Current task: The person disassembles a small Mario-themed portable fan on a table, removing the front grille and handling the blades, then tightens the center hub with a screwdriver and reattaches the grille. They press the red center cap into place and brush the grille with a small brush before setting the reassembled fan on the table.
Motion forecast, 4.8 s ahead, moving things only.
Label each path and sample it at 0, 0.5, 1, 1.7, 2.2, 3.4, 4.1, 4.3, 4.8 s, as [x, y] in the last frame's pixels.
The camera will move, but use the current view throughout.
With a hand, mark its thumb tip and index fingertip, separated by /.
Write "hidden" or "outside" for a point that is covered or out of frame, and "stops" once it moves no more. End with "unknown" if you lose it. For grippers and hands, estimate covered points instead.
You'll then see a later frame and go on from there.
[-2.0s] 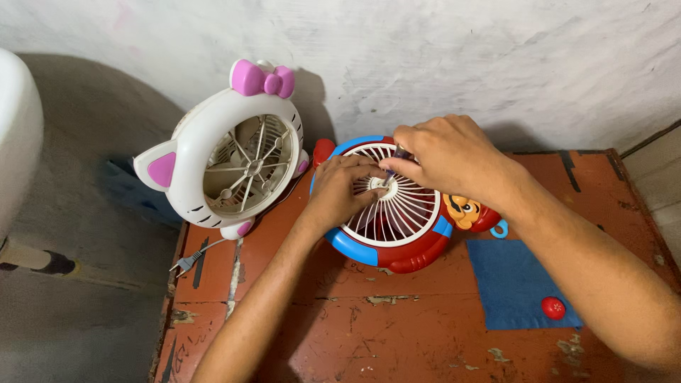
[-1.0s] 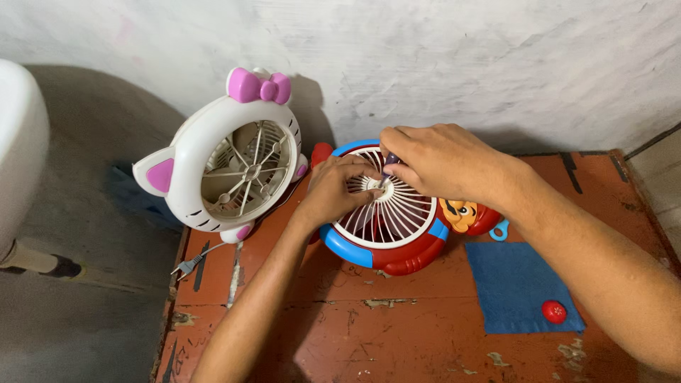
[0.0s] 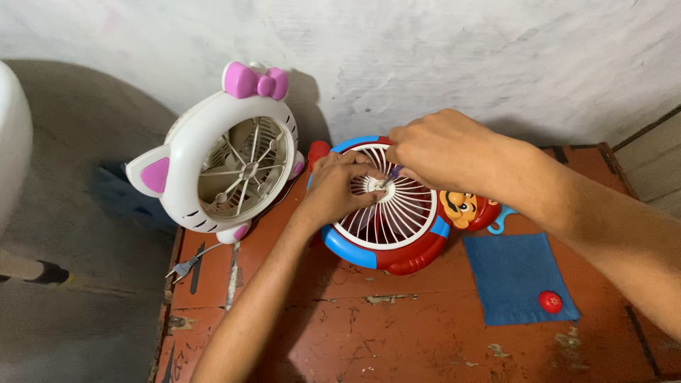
round white fan grille: [383, 197] [385, 198] [382, 197] [380, 191] [378, 198] [382, 199] [376, 190] [375, 186] [377, 182]
purple screwdriver: [395, 171] [390, 180] [389, 170] [388, 165] [387, 160] [393, 163] [469, 152] [457, 163] [431, 180]
left hand: [382, 201]/[381, 180] [385, 202]/[383, 184] [375, 200]/[381, 180] [386, 192]/[386, 163] [387, 177]/[385, 161] [387, 177]/[393, 171] [376, 189]/[363, 155] [368, 177]/[359, 167] [333, 182]/[325, 160]
right hand: [406, 178]/[403, 159] [399, 182]/[419, 170] [399, 174]/[398, 163] [392, 164]/[393, 145] [391, 146]/[371, 133] [401, 156]/[385, 149] [471, 119]/[451, 114] [454, 161]/[440, 152] [412, 188]/[410, 178]

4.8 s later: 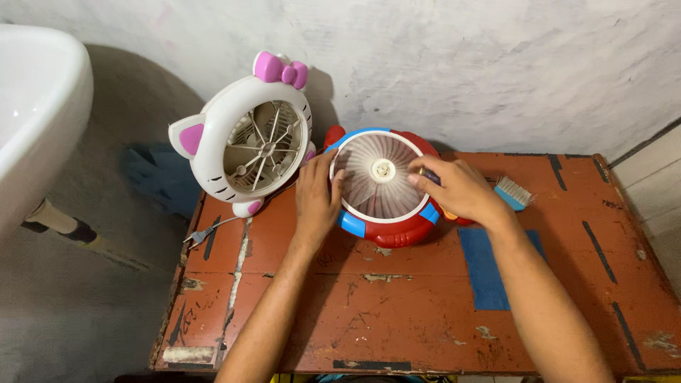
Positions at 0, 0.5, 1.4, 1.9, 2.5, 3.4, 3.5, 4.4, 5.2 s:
purple screwdriver: [432, 177] [401, 167] [444, 170] [451, 177] [557, 263] [552, 271] stops
round red center cap: [540, 290] [540, 290] [540, 290] [540, 290] [540, 290] [537, 285] [534, 285] [389, 157] [384, 162]
left hand: [341, 172]/[335, 151] [344, 179]/[347, 157] [343, 172]/[349, 140] [346, 178]/[353, 145] [491, 276]/[508, 266] [473, 278]/[489, 270] [475, 284]/[493, 276] [369, 160]/[383, 146] [382, 182]/[383, 163]
right hand: [414, 183]/[413, 176] [389, 178]/[392, 163] [432, 181]/[421, 168] [432, 177]/[426, 161] [531, 255]/[535, 240] [506, 281]/[520, 269] [509, 283]/[522, 272] [392, 172]/[394, 154] [396, 178]/[391, 162]

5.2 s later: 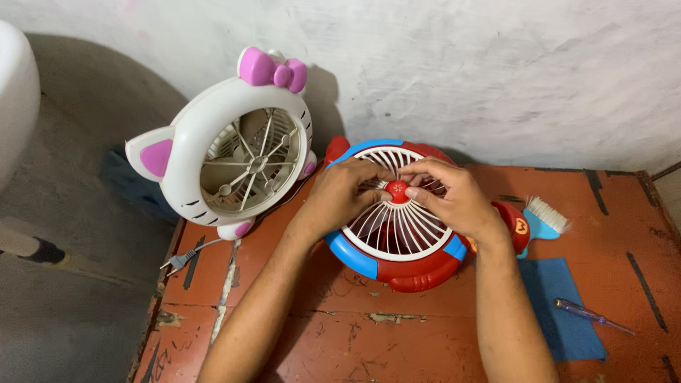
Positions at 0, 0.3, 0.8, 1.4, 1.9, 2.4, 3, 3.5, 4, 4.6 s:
right hand: [407, 194]/[401, 175] [403, 197]/[407, 180] [400, 196]/[405, 181] [401, 202]/[402, 179] [398, 202]/[403, 181] [395, 192]/[393, 174] [405, 196]/[392, 177] [422, 200]/[404, 180] [424, 203]/[400, 181] [425, 195]/[410, 180]

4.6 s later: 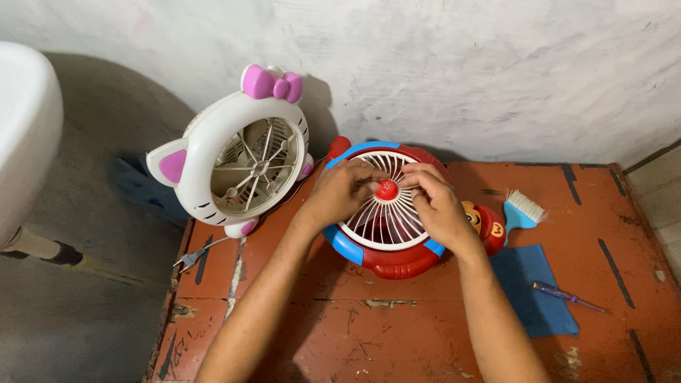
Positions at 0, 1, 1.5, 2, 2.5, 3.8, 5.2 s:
left hand: [379, 192]/[384, 174] [383, 205]/[373, 176] [383, 200]/[375, 178] [379, 195]/[371, 177] [377, 188]/[371, 174] [383, 198]/[367, 178] [386, 200]/[379, 180]
right hand: [416, 192]/[401, 178] [407, 194]/[389, 174] [411, 195]/[389, 179] [410, 193]/[395, 185] [411, 195]/[396, 176] [410, 197]/[391, 181] [407, 212]/[402, 176]

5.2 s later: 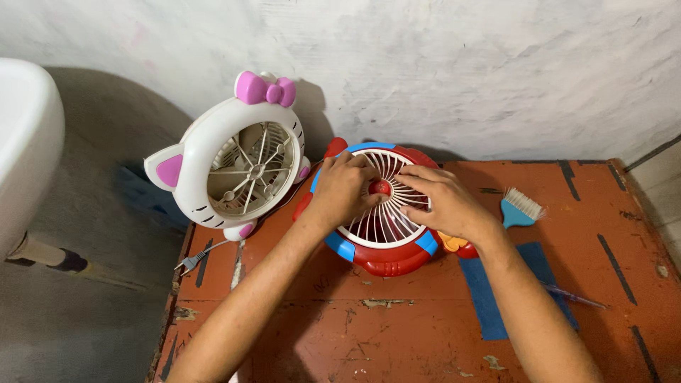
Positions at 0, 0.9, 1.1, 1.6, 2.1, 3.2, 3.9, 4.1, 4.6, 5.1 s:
left hand: [384, 201]/[376, 182] [359, 213]/[355, 169] [360, 218]/[355, 175] [375, 223]/[354, 180] [367, 224]/[355, 180] [342, 181]/[336, 164] [316, 184]/[318, 168] stops
right hand: [404, 213]/[399, 177] [385, 203]/[374, 182] [383, 205]/[378, 189] [385, 200]/[384, 186] [386, 200]/[378, 188] [405, 205]/[396, 181] [404, 230]/[404, 175] [409, 225]/[401, 173] [404, 219]/[402, 171] [409, 211]/[412, 182]

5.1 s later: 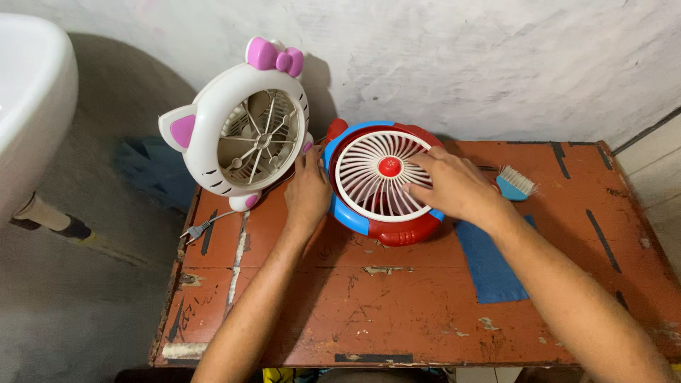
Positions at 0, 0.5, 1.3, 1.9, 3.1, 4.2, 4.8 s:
red and blue Mario fan: [390, 182] [390, 183] [386, 184] [383, 182] [395, 186] [389, 181] [372, 179]
round white fan grille: [388, 174] [386, 172] [383, 174] [379, 172] [389, 175] [385, 171] [367, 171]
small blue brush: [513, 185] [513, 185] [513, 185] [513, 185] [513, 185] [513, 185] [497, 187]
left hand: [322, 162]/[320, 147] [374, 171]/[381, 152] [366, 167]/[376, 155] [362, 163]/[370, 146] [354, 235]/[338, 146] [394, 178]/[397, 160] [449, 217]/[456, 177]
right hand: [409, 188]/[412, 161] [408, 174]/[402, 150] [404, 181]/[401, 160] [401, 176]/[398, 156] [394, 203]/[386, 154] [440, 185]/[443, 168] [465, 217]/[479, 196]

